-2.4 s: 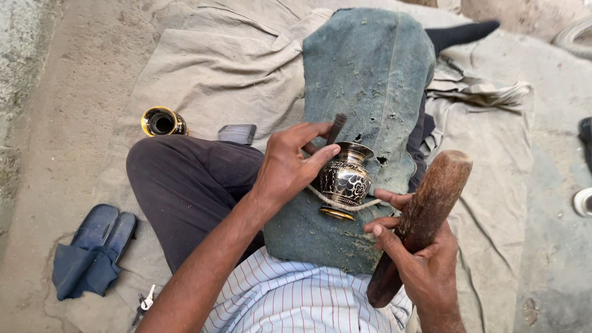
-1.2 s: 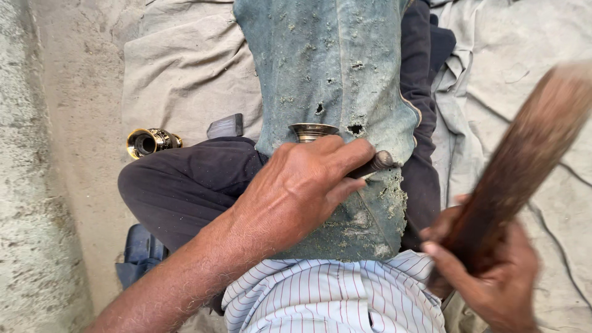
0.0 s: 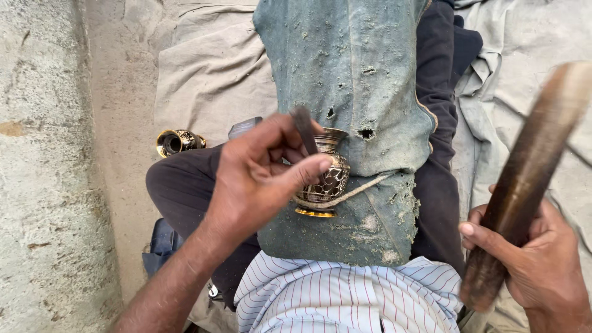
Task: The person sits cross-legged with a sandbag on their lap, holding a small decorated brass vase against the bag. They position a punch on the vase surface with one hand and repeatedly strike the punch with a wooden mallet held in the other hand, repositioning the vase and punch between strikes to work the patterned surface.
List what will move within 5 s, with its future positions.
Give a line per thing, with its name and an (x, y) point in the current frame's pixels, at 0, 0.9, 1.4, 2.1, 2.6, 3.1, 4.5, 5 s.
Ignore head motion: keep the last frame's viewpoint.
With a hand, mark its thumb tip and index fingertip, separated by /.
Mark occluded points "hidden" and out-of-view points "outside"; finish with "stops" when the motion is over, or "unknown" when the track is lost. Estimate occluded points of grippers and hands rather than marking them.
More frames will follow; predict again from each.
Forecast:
dark metal punch: (306, 133) (351, 154) (356, 156) (358, 154) (360, 154) (360, 158) (359, 161) (358, 168)
wooden mallet stick: (524, 183) (559, 129) (502, 170) (553, 118) (557, 121) hidden outside (525, 179)
small engraved brass vase: (326, 176) (322, 140) stops
left hand: (327, 163)/(321, 136) (344, 180)/(347, 141) (346, 180)/(351, 140) (346, 179)/(351, 138) (346, 179)/(352, 141) (346, 182)/(351, 141) (344, 186)/(350, 144) (343, 190)/(349, 149)
right hand: (471, 224)/(493, 199) (544, 213)/(546, 194) (561, 225)/(560, 211) (554, 219)/(557, 200) (525, 197)/(527, 168) unknown

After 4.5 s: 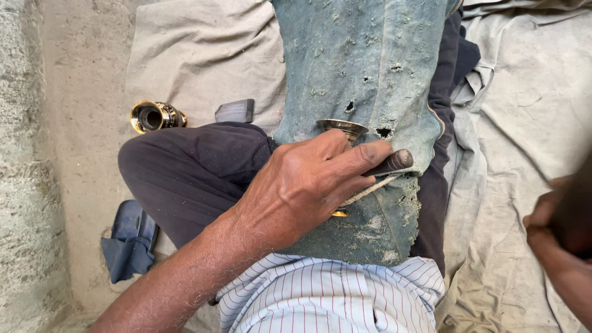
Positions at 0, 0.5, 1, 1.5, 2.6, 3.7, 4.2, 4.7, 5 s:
dark metal punch: (390, 163) (391, 169) (391, 172) (393, 170) (369, 147) (369, 159) (349, 123) (373, 120) (372, 117)
wooden mallet stick: (575, 208) (502, 190) (578, 166) (502, 189) (552, 170) outside (506, 199) (574, 207) outside
small engraved brass vase: (344, 130) (343, 132) (344, 132) (343, 131) (340, 188) (339, 192) (334, 178) (335, 175) (332, 173)
left hand: (368, 187)/(386, 144) (369, 190)/(386, 149) (371, 194)/(384, 155) (374, 191)/(387, 159) (367, 174)/(372, 132) (357, 186)/(366, 147) (353, 156)/(350, 108) (362, 156)/(374, 105) (362, 156)/(378, 101)
right hand: (524, 218)/(535, 202) (534, 233)/(534, 221) (535, 236)/(537, 233) (537, 232)/(533, 222) (506, 213)/(536, 173) (538, 237)/(571, 254) (472, 218)/(482, 192) (513, 225)/(543, 182) (570, 198)/(581, 182)

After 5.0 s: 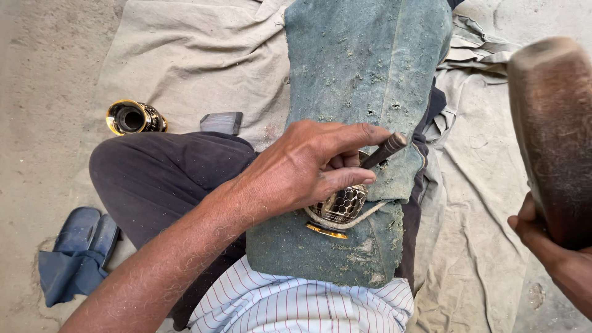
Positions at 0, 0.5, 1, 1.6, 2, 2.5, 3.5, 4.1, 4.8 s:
dark metal punch: (383, 152) (383, 152) (381, 148) (378, 151) (379, 142) (383, 144) (381, 146) (392, 148) (400, 159)
wooden mallet stick: (557, 139) (579, 133) (538, 140) (544, 136) (521, 142) (481, 149) (489, 161) (559, 238) (481, 191)
left hand: (371, 186)/(390, 138) (369, 185)/(386, 138) (370, 182)/(386, 134) (366, 183)/(381, 137) (371, 176)/(382, 126) (369, 178)/(382, 134) (369, 177)/(383, 132) (379, 180)/(391, 140) (385, 186)/(400, 151)
right hand: (517, 232)/(525, 220) (535, 221)/(544, 198) (535, 220)/(532, 200) (535, 214)/(538, 189) (531, 210)/(538, 179) (509, 191)/(515, 158) (522, 209)/(527, 174) (494, 228)/(512, 212) (472, 234)/(488, 199)

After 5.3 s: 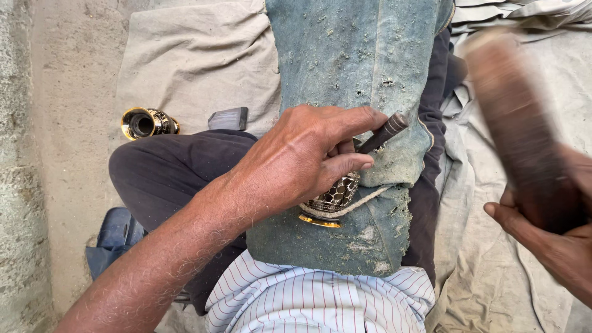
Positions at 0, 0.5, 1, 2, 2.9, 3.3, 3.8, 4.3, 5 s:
dark metal punch: (382, 135) (381, 134) (380, 137) (379, 137) (389, 143) (391, 146) (368, 157) (368, 160) (362, 163)
wooden mallet stick: (523, 134) (555, 135) (515, 142) (500, 151) (489, 175) (505, 182) (516, 252) (545, 140) (481, 179)
left hand: (370, 169)/(385, 125) (368, 169)/(383, 121) (368, 170)/(382, 129) (365, 171)/(379, 126) (374, 173)/(395, 127) (374, 173)/(397, 128) (361, 184)/(370, 141) stops
right hand: (499, 216)/(504, 160) (499, 219)/(513, 195) (504, 215)/(523, 198) (519, 203)/(532, 193) (488, 229)/(495, 183) (498, 257)/(502, 217) (464, 230)/(496, 206) (485, 228)/(501, 201) (493, 221)/(500, 199)

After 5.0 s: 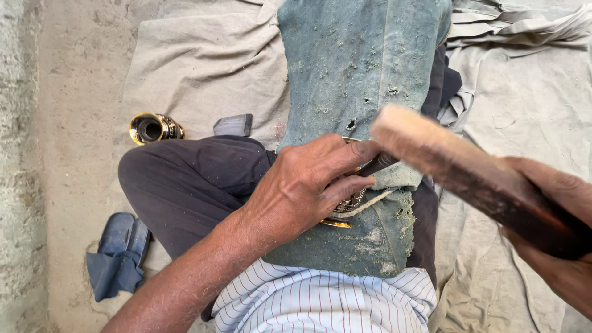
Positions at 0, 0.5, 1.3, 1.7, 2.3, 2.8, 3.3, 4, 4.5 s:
dark metal punch: (376, 165) (380, 161) (380, 161) (382, 161) (382, 157) (381, 158) (382, 160) (377, 159) (381, 153)
wooden mallet stick: (481, 183) (478, 171) (480, 169) (473, 166) (577, 158) outside (521, 186) (527, 183) outside
right hand: (493, 223)/(500, 202) (487, 220)/(507, 163) (494, 216)/(499, 175) (483, 210)/(492, 159) (507, 230)/(529, 191) (534, 235)/(554, 233) (534, 231)/(553, 223) (540, 231)/(567, 237) (557, 225)/(585, 234)

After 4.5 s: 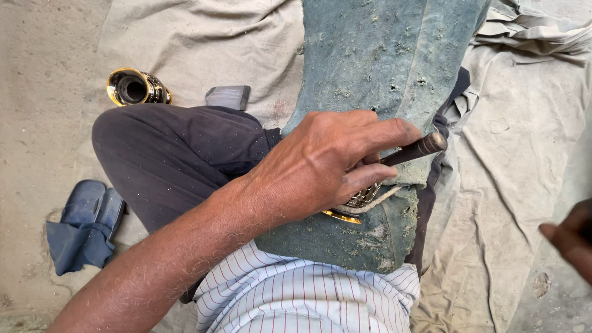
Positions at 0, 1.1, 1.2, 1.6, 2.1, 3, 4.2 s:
dark metal punch: (413, 151) (401, 162) (407, 160) (402, 137) (408, 148) (412, 159) (416, 164)
wooden mallet stick: (586, 231) (516, 196) outside (589, 140) (565, 126) (551, 166) (584, 222)
left hand: (394, 181)/(415, 137) (390, 180)/(411, 141) (391, 180)/(412, 141) (391, 171)/(403, 129) (391, 177)/(410, 134) (396, 185)/(407, 149) (396, 187)/(418, 151)
right hand: (532, 231)/(555, 242) (524, 231)/(548, 232) (535, 231)/(555, 240) (535, 233)/(557, 249) (555, 231)/(577, 242) (466, 231)/(501, 195) (499, 245)/(518, 197)

